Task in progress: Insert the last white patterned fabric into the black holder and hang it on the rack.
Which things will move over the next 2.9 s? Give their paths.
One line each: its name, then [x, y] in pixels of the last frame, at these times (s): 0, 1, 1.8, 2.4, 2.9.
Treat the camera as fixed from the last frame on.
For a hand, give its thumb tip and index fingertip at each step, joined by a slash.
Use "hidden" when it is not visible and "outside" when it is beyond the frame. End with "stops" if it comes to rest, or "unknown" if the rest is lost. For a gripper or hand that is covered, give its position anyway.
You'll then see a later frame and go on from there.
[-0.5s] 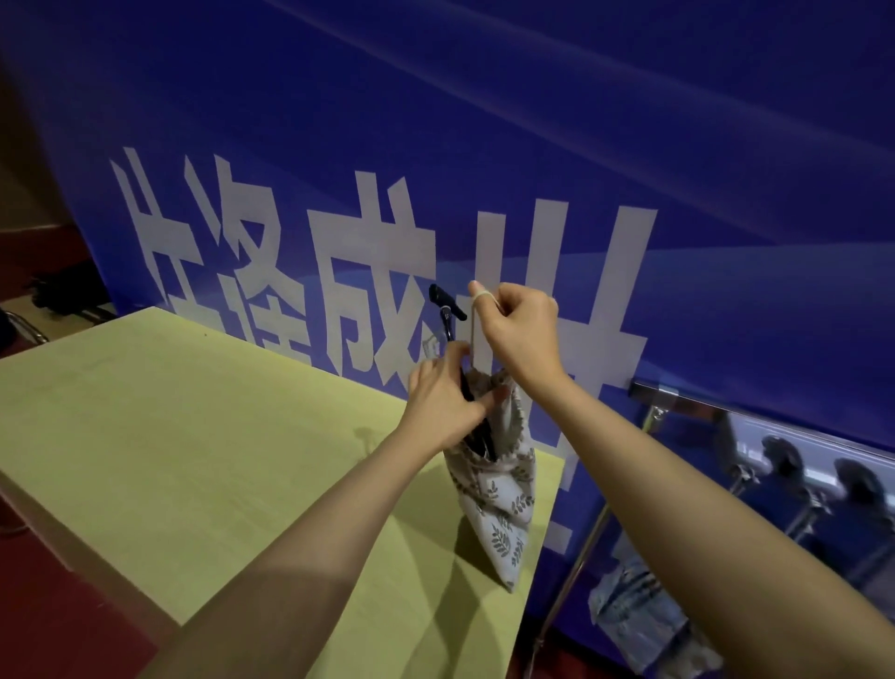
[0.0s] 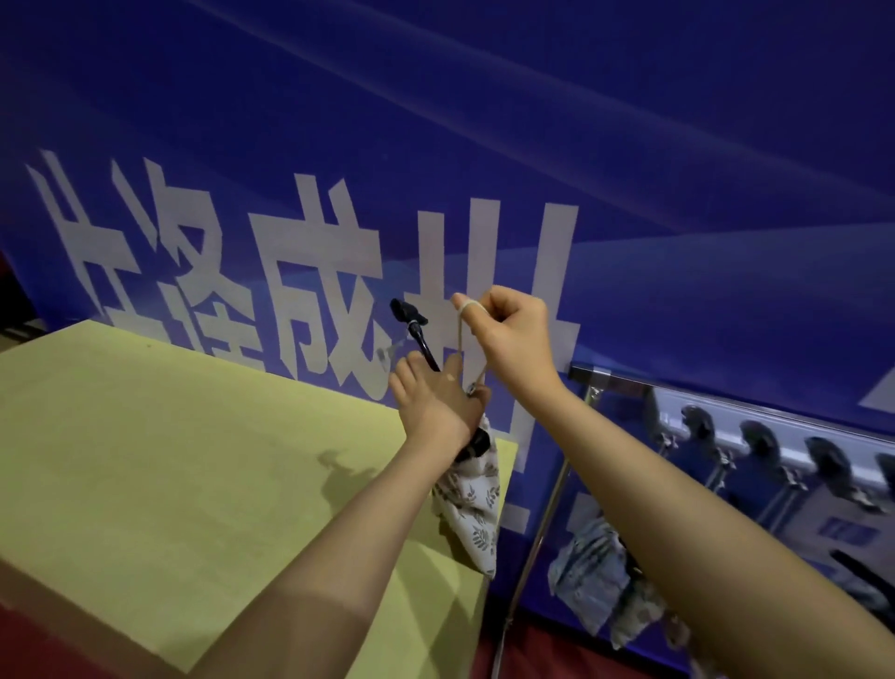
white leaf-patterned drawstring bag with black holder: [470, 490] outside outside outside outside
left hand: [480, 376]/[452, 362] [852, 619]/[756, 525] outside outside outside
right hand: [459, 292]/[479, 332] [866, 487]/outside outside outside outside

